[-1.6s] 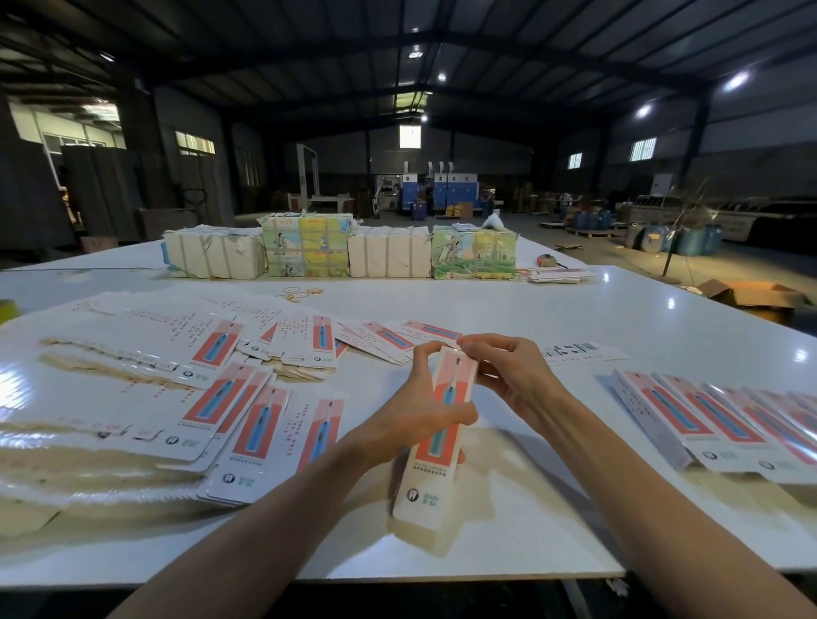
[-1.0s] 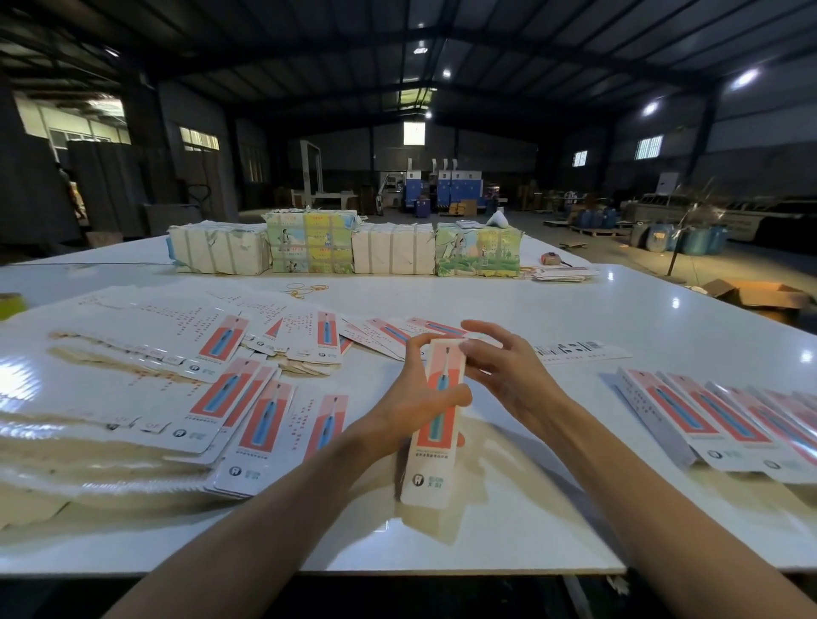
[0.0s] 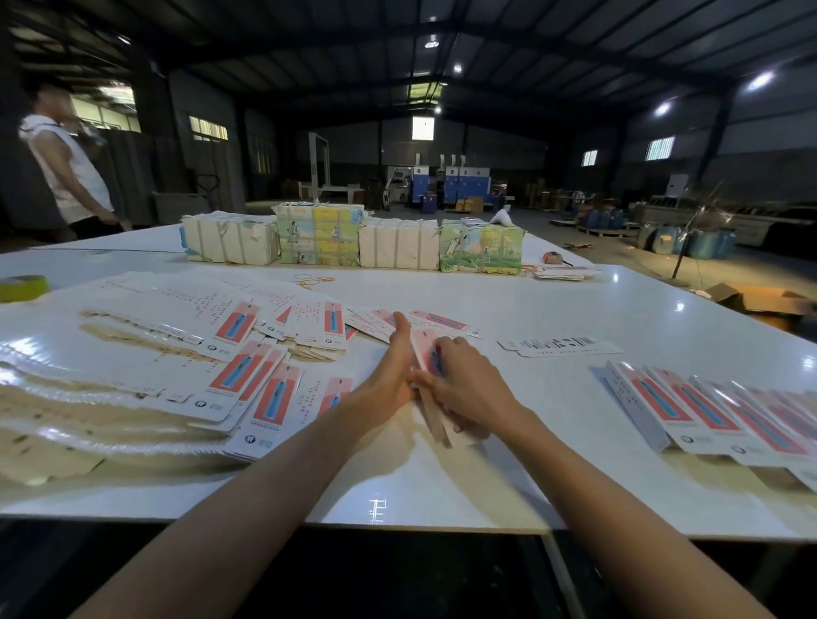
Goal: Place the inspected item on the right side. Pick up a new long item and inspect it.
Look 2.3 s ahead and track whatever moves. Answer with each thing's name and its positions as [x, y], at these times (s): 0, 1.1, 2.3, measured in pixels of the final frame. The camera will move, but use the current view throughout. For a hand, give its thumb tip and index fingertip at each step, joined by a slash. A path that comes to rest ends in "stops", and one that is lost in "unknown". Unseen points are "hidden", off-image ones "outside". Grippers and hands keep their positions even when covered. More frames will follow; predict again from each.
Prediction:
long white and pink carton: [433, 376] [666, 418] [670, 415]
long white and pink carton: [227, 327] [241, 324] [432, 355]
left hand: [401, 312]/[442, 340] [248, 361]/[234, 343] [408, 370]/[411, 360]
right hand: [410, 368]/[438, 368] [629, 397]/[630, 383] [472, 332]/[483, 328]

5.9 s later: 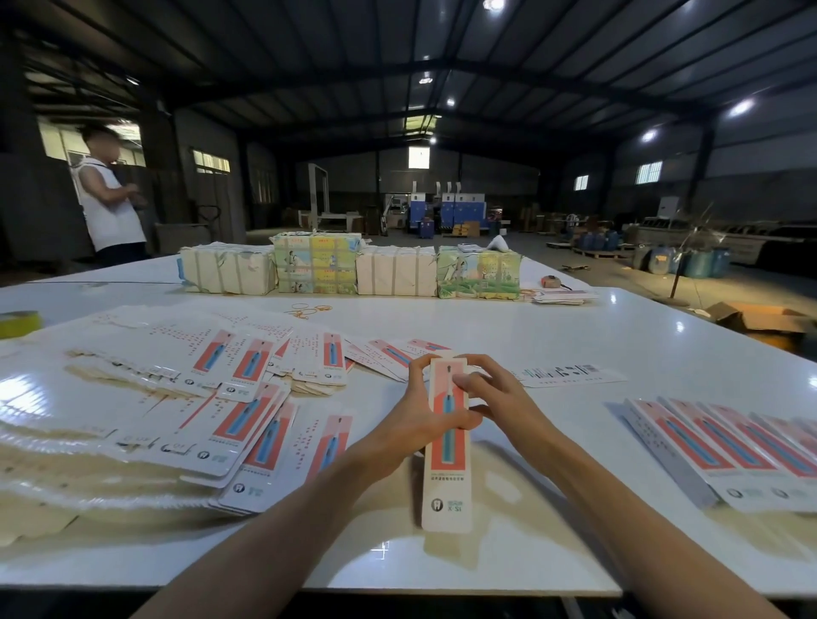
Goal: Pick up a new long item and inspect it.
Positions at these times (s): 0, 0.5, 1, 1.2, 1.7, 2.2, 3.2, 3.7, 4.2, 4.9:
long white and pink carton: [447, 444] [437, 444] [431, 449] [433, 452] [436, 454] [437, 453] [428, 449] [444, 415] [531, 409] [704, 460]
right hand: [459, 370]/[453, 362] [482, 360]/[468, 357] [479, 358]/[465, 362] [479, 368]/[471, 366] [482, 382]/[471, 378] [484, 377]/[473, 374] [467, 376]/[459, 372] [463, 363]/[468, 358] [510, 416]/[525, 380] [636, 421]/[649, 392]

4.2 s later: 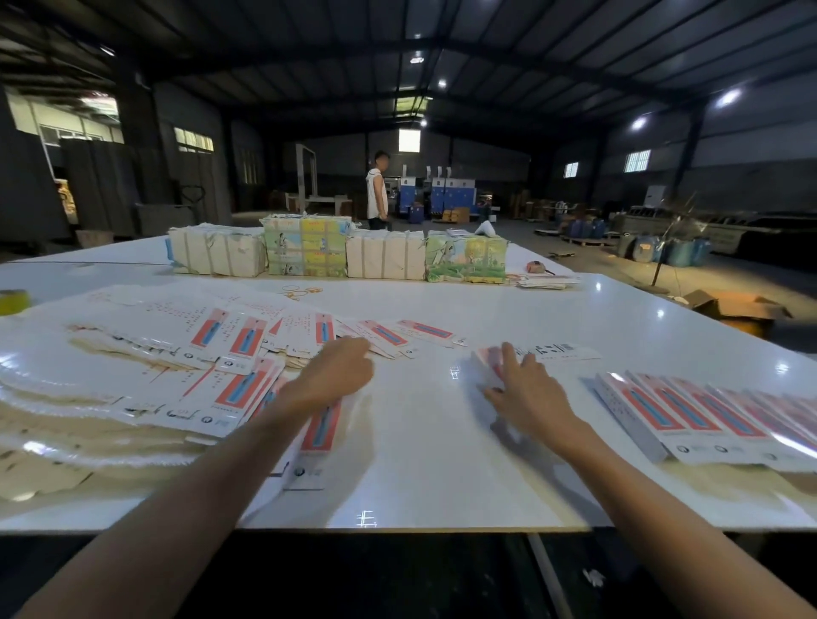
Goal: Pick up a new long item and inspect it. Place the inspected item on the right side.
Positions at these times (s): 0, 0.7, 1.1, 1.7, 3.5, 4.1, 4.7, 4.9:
long white and pink carton: [508, 379] [653, 421] stops
long white and pink carton: [239, 341] [247, 341] [331, 330] [426, 380] [430, 389] [420, 404] [417, 411] [417, 412]
left hand: [364, 360]/[368, 347] [265, 360]/[223, 313] [332, 338]/[324, 331] [422, 330]/[432, 353] unknown
right hand: [490, 387]/[505, 355] [602, 390]/[615, 365] [455, 354]/[460, 332] [448, 346]/[452, 340] [441, 349]/[449, 312] [434, 356]/[436, 338] [467, 340]/[447, 333] [461, 335]/[446, 337]

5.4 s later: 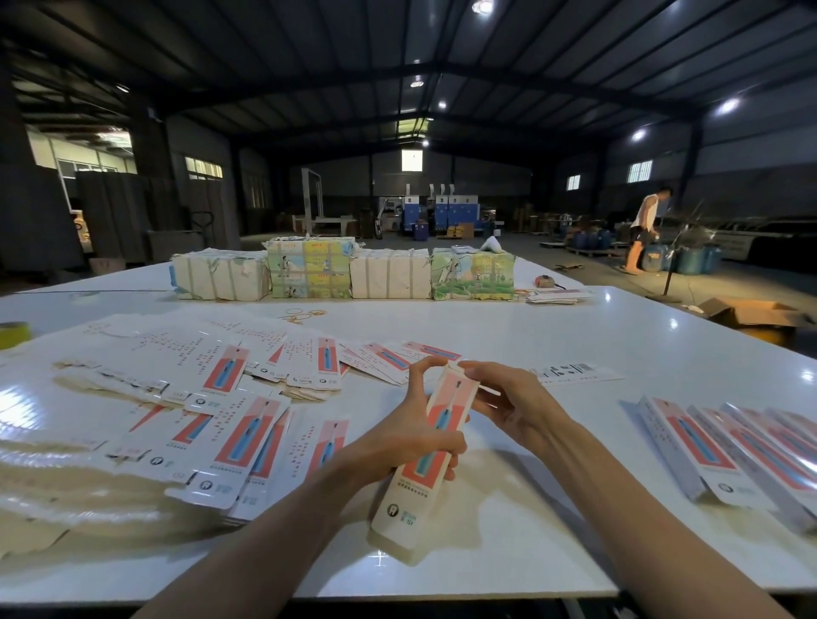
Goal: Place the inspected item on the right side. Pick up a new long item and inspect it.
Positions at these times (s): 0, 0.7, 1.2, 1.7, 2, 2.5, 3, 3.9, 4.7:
long white and pink carton: [428, 454] [420, 448] [446, 425] [664, 433] [719, 448] hidden hidden hidden hidden
long white and pink carton: [318, 451] [318, 451] [318, 451] [318, 451] [318, 451] [315, 484] [396, 452] [424, 452] [423, 439]
left hand: [469, 449]/[447, 359] [458, 435]/[434, 361] [425, 369]/[423, 353] [389, 409]/[390, 410] [347, 419]/[330, 408] [361, 433]/[305, 372] [427, 397]/[425, 388] [420, 366]/[459, 404] [423, 367]/[459, 408]
right hand: [465, 376]/[459, 372] [448, 381]/[440, 366] [421, 391]/[438, 370] [627, 435]/[642, 420] [697, 442]/[706, 427] [465, 383]/[468, 370] [427, 381]/[421, 358] [436, 390]/[453, 389] [446, 380]/[453, 377]

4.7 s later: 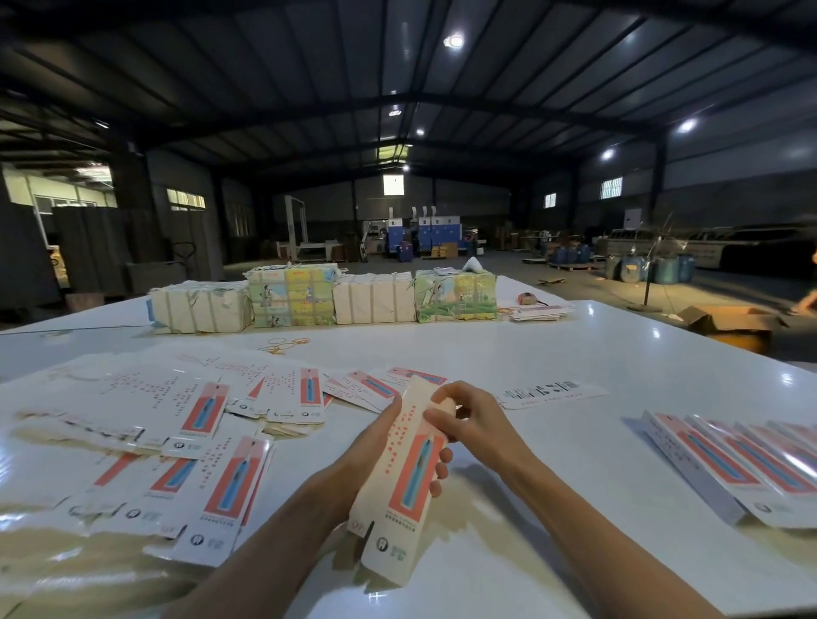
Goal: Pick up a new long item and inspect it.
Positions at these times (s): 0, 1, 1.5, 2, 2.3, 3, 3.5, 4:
long white and pink carton: [406, 475] [400, 480] [395, 457] [419, 472] [410, 483] [400, 495] stops
right hand: [429, 408]/[437, 405] [430, 391]/[422, 418] [424, 393]/[429, 368] [431, 403]/[435, 375] [426, 409]/[422, 398] [455, 400]/[438, 394] [444, 395]/[435, 396] [445, 398]/[434, 396]

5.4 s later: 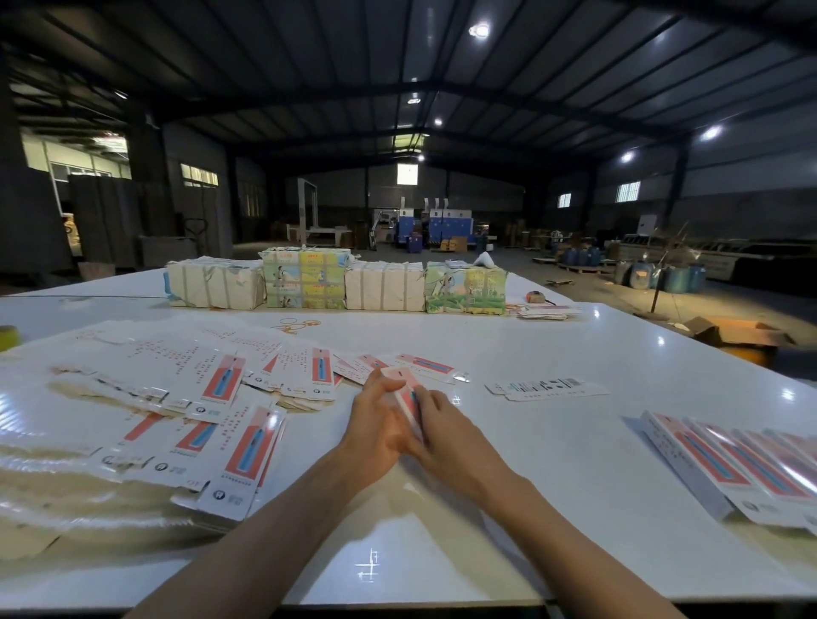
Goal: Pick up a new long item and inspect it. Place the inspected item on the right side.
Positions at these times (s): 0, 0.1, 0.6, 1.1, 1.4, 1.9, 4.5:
long white and pink carton: [411, 411] [411, 412] [558, 414] [685, 457] hidden hidden hidden
long white and pink carton: [239, 457] [239, 457] [243, 479] [281, 461] [373, 441] [441, 438] [425, 445]
left hand: [409, 387]/[416, 372] [410, 381]/[418, 377] [281, 415]/[269, 413] [315, 425]/[294, 393] [400, 398]/[390, 392] [403, 371]/[431, 377] [468, 428]/[433, 376]
right hand: [393, 433]/[410, 397] [405, 433]/[415, 396] [543, 425]/[553, 403] [665, 447]/[669, 435] [558, 393]/[562, 375] [434, 383]/[425, 373] [434, 387]/[435, 359]

